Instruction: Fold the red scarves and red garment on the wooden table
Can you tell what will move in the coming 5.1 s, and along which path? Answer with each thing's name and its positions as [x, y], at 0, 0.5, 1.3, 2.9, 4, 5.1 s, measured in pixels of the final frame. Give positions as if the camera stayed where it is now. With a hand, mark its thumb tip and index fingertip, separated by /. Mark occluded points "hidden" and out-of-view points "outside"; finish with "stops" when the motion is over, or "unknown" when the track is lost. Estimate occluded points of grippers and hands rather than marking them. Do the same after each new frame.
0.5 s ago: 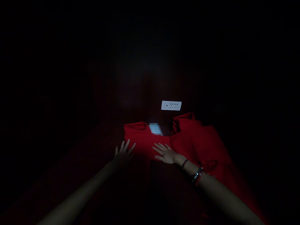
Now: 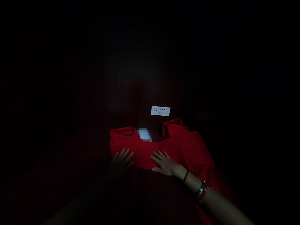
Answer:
left hand: [131, 162]/[133, 153] [129, 162]/[131, 154] [138, 160]/[144, 156] [136, 162]/[139, 154] [150, 153]/[152, 147] [149, 156]/[152, 153]
right hand: [152, 170]/[150, 156] [187, 142]/[185, 135] [165, 152]/[163, 149] [165, 148]/[164, 144] [171, 154]/[168, 149] [173, 143]/[170, 144]

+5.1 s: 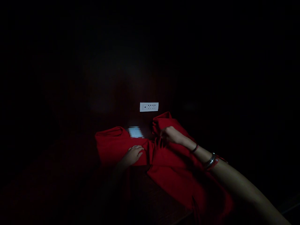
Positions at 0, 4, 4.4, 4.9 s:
red long-sleeved garment: [118, 156] [111, 166] [109, 169] [109, 172]
left hand: [142, 153]/[145, 150] [106, 138]/[109, 138] [108, 132]/[111, 130] [115, 154]/[115, 152]

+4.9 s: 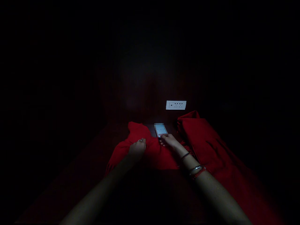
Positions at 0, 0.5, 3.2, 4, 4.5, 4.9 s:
red long-sleeved garment: [138, 157] [137, 153] [156, 162] [160, 168] stops
left hand: [143, 143]/[143, 143] [126, 139]/[128, 135] unknown
right hand: [162, 136]/[159, 138] [147, 133]/[150, 126] [174, 155]/[174, 143] [181, 177]/[175, 162] [176, 178]/[166, 157] [172, 165]/[170, 154]

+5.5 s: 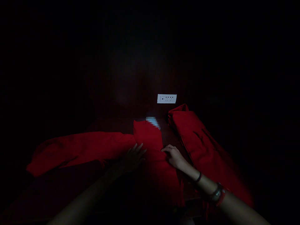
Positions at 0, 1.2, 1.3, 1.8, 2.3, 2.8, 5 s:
red long-sleeved garment: [150, 157] [144, 145] [145, 143] [145, 142] [148, 141] stops
left hand: [143, 156]/[145, 150] [134, 122]/[134, 122] [134, 121]/[135, 122] [133, 122]/[133, 120] [140, 125]/[139, 118] [138, 122]/[139, 121] [136, 126]/[138, 120]
right hand: [170, 158]/[160, 151] [149, 123]/[148, 121] [147, 123]/[143, 121] [146, 122]/[146, 122] [156, 120]/[151, 115] [154, 118]/[154, 119] unknown

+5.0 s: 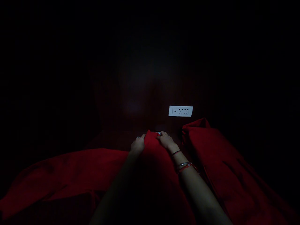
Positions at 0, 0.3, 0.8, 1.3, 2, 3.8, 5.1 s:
left hand: [143, 143]/[145, 136] [142, 143]/[143, 134] [157, 141]/[161, 139] [150, 136]/[152, 136] [143, 150]/[141, 141] [147, 145]/[143, 140] [146, 133]/[147, 132]

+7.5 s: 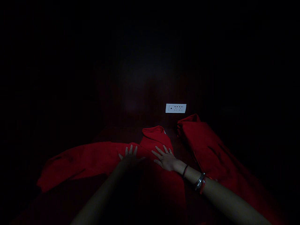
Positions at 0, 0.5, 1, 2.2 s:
left hand: [144, 156]/[136, 147] [141, 155]/[136, 147] [139, 160]/[131, 147] [142, 158]/[135, 147]
right hand: [154, 161]/[152, 151] [147, 152]/[142, 151] [143, 157]/[141, 148] [143, 158]/[142, 149]

